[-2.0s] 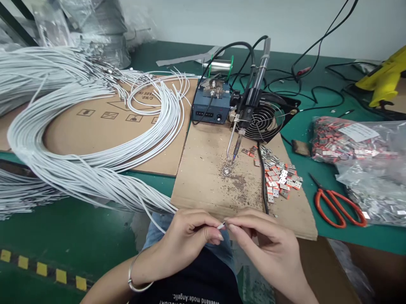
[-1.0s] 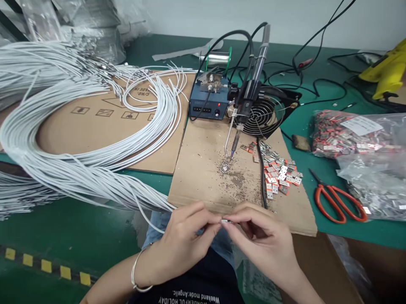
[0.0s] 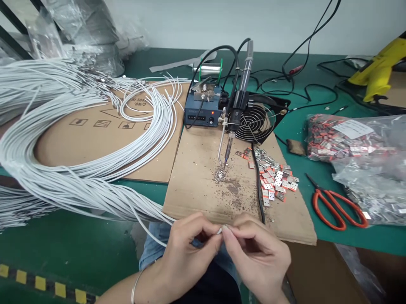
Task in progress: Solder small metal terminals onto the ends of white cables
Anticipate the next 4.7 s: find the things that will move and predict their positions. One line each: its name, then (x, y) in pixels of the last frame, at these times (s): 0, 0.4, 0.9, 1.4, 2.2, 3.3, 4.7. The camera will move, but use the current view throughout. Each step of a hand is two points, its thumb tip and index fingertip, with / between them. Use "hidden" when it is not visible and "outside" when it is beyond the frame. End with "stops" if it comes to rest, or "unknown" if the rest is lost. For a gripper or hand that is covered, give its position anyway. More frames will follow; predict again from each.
white cable: (149, 233) (150, 233) (145, 236) (142, 231) (142, 223) (166, 225) (175, 209)
left hand: (220, 233)/(217, 250) (228, 237)/(221, 245) (218, 239)/(219, 251) (225, 227)/(213, 234) (217, 219)/(213, 228) (207, 182)/(205, 184) (214, 181)/(221, 179)
right hand: (225, 230)/(232, 247) (236, 233)/(239, 243) (223, 236)/(227, 247) (267, 206)/(269, 222) (216, 214)/(219, 226) (260, 164)/(264, 167) (233, 181)/(234, 183)

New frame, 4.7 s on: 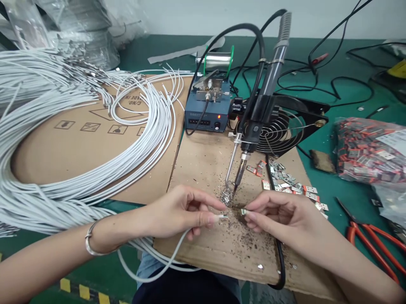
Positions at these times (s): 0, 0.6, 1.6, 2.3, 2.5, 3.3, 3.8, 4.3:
white cable: (166, 267) (158, 298) outside (196, 299) (196, 302) (221, 290) outside outside
small metal terminal: (244, 212) (243, 253) hidden (252, 281) (251, 285) (250, 276) (244, 269) (233, 274)
left hand: (220, 222)/(229, 215) (219, 263)/(243, 260) (222, 282)/(241, 257) (210, 279)/(253, 288) (209, 280)/(256, 297) outside/(253, 289) (235, 296)/(245, 280) outside/(250, 284)
right hand: (245, 217)/(247, 220) (243, 258)/(232, 259) (264, 275)/(247, 260) (268, 287)/(259, 296) (262, 290)/outside (260, 282)/(245, 276) (248, 277)/(241, 278) (236, 275)/(229, 275)

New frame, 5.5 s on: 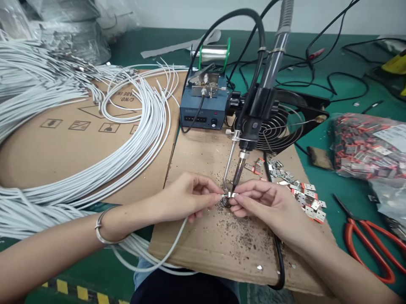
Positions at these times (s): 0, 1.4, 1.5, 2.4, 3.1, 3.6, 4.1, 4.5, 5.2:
white cable: (167, 255) (172, 251) (171, 250) (172, 250) (171, 249) (170, 249) (172, 250) stops
right hand: (232, 196)/(232, 195) (232, 196)/(232, 198) (232, 195)/(231, 197) (233, 198)/(232, 198) (232, 201)/(231, 199) (232, 198)/(231, 199) (233, 200)/(231, 200) (234, 205)/(234, 200) (234, 201)/(232, 199)

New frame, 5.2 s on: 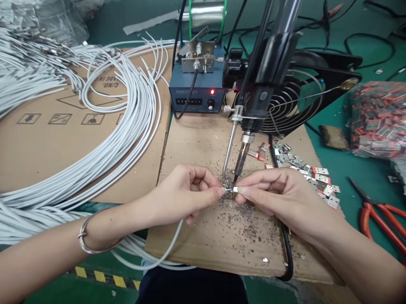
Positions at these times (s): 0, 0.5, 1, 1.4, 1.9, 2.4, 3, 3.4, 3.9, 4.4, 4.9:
left hand: (228, 192)/(219, 198) (227, 193)/(219, 198) (229, 194)/(219, 199) (228, 194)/(220, 199) (229, 196)/(220, 201) (227, 194)/(219, 199) (225, 196)/(222, 200) (226, 192)/(222, 197) (227, 195)/(223, 200) stops

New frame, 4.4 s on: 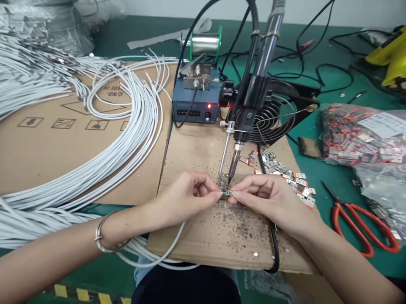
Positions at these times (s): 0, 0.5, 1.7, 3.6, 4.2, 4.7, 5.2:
white cable: (170, 250) (171, 248) (154, 276) outside outside (141, 287) (163, 251)
small metal terminal: (230, 193) (230, 191) (193, 224) (156, 215) (157, 216) (224, 225) (227, 193)
brown cleaning sponge: (310, 147) (310, 147) hidden (260, 202) (249, 205) (321, 173) (321, 173)
left hand: (223, 196)/(220, 204) (225, 194)/(219, 202) (191, 232)/(176, 240) (158, 238)/(177, 240) (160, 245)/(177, 236) (208, 241)/(207, 249) (220, 200)/(218, 209)

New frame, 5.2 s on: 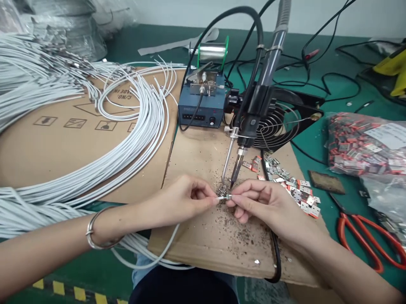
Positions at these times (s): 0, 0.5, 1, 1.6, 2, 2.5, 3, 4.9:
white cable: (164, 251) (170, 244) (172, 243) (170, 245) (170, 245) (169, 246) (167, 246) hidden
left hand: (222, 204)/(219, 213) (223, 197)/(219, 207) (224, 198)/(219, 207) (225, 199)/(221, 207) (224, 199)/(220, 206) (223, 198)/(218, 206) (222, 199)/(219, 208) outside
right hand: (229, 197)/(232, 202) (231, 194)/(230, 197) (230, 193)/(230, 197) (233, 194)/(233, 198) (232, 195)/(231, 197) (228, 202)/(230, 199) (229, 204)/(232, 201) outside/(261, 289)

